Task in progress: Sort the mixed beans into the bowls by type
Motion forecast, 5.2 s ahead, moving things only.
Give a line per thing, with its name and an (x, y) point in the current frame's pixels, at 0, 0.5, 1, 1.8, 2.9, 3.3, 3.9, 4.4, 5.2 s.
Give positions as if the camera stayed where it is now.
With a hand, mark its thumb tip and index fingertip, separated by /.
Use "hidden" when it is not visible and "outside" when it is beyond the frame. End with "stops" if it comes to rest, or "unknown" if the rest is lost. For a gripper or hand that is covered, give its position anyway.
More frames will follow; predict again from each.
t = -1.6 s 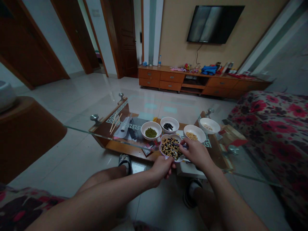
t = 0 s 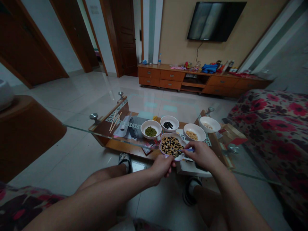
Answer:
purple tweezers: (187, 150) (185, 152) (184, 152) (184, 151) (181, 144) (171, 137) (157, 134) (170, 136) (181, 141)
right hand: (183, 149)/(185, 151) (184, 151)/(182, 151) (183, 151)/(182, 152) (182, 151)/(182, 152) (178, 144)/(176, 142) (167, 137)/(166, 134) (154, 134)/(153, 133) (167, 136)/(166, 134) (179, 141)/(178, 140)

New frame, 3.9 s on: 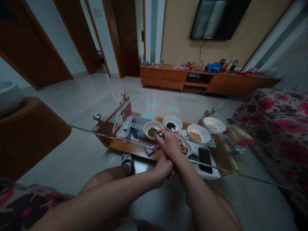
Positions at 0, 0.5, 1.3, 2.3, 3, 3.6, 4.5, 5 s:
purple tweezers: (159, 135) (173, 137) (184, 142) (184, 148) (184, 147) (186, 149) (185, 148) (184, 146)
right hand: (157, 135)/(155, 134) (170, 137)/(169, 135) (182, 142)/(181, 141) (182, 146)/(184, 147) (182, 147)/(183, 147) (183, 148)/(184, 149) (183, 148)/(184, 149) (182, 146)/(181, 146)

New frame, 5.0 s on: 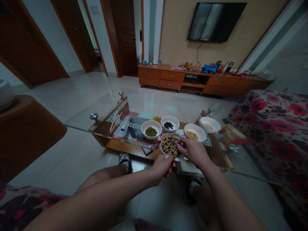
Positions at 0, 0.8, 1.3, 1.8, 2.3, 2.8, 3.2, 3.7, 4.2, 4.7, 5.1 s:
purple tweezers: (180, 144) (167, 135) (179, 139) (182, 146) stops
right hand: (179, 144)/(178, 145) (165, 135)/(165, 134) (176, 139)/(176, 138) (181, 146)/(180, 146) (181, 148)/(181, 149) stops

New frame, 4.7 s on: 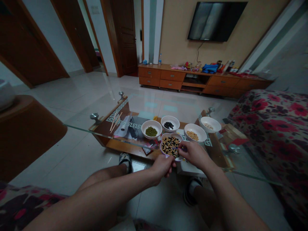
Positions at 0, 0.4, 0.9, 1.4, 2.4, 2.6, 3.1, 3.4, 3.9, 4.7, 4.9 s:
purple tweezers: (181, 148) (181, 147) (173, 139) (160, 134) (183, 143) (183, 144) (182, 145) (182, 146) (181, 145) (186, 152) (185, 153)
right hand: (180, 149)/(179, 150) (179, 148)/(179, 149) (171, 140)/(170, 140) (159, 134)/(158, 133) (180, 143)/(179, 142) (181, 144)/(180, 144) (181, 145)/(180, 146) (180, 145)/(180, 146) (179, 145)/(179, 146) (184, 153)/(184, 155) (184, 154)/(184, 155)

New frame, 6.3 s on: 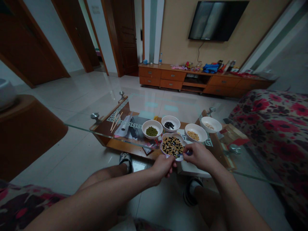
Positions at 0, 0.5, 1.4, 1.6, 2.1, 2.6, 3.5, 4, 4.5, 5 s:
purple tweezers: (186, 153) (182, 145) (171, 134) (176, 136) (183, 143) (182, 145) (181, 145) (181, 145) (189, 137) (201, 134)
right hand: (184, 154)/(183, 156) (181, 145)/(179, 146) (169, 134)/(168, 133) (174, 135)/(173, 134) (181, 143)/(179, 143) (181, 146)/(180, 146) (180, 146)/(179, 147) (180, 146)/(179, 147) (187, 138)/(186, 137) (200, 134)/(200, 133)

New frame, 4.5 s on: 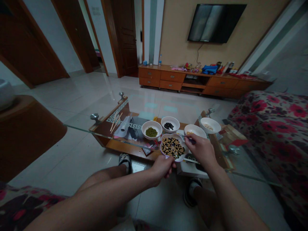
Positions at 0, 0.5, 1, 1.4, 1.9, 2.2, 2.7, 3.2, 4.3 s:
purple tweezers: (188, 138) (200, 135) (196, 136) (200, 115) (174, 101) (172, 104) (180, 111) (187, 117) (201, 131)
left hand: (174, 158)/(174, 165) (173, 159)/(174, 164) (173, 159)/(174, 165) (173, 158)/(174, 166) (174, 146)/(175, 151) (176, 161)/(175, 163) (173, 158)/(174, 164) (173, 157)/(174, 163) (173, 153)/(173, 161)
right hand: (186, 139)/(185, 138) (199, 135)/(199, 134) (195, 136)/(196, 135) (195, 117)/(194, 122) (173, 101)/(174, 103) (172, 105)/(172, 106) (179, 112)/(181, 114) (184, 121)/(185, 121) (198, 131)/(197, 132)

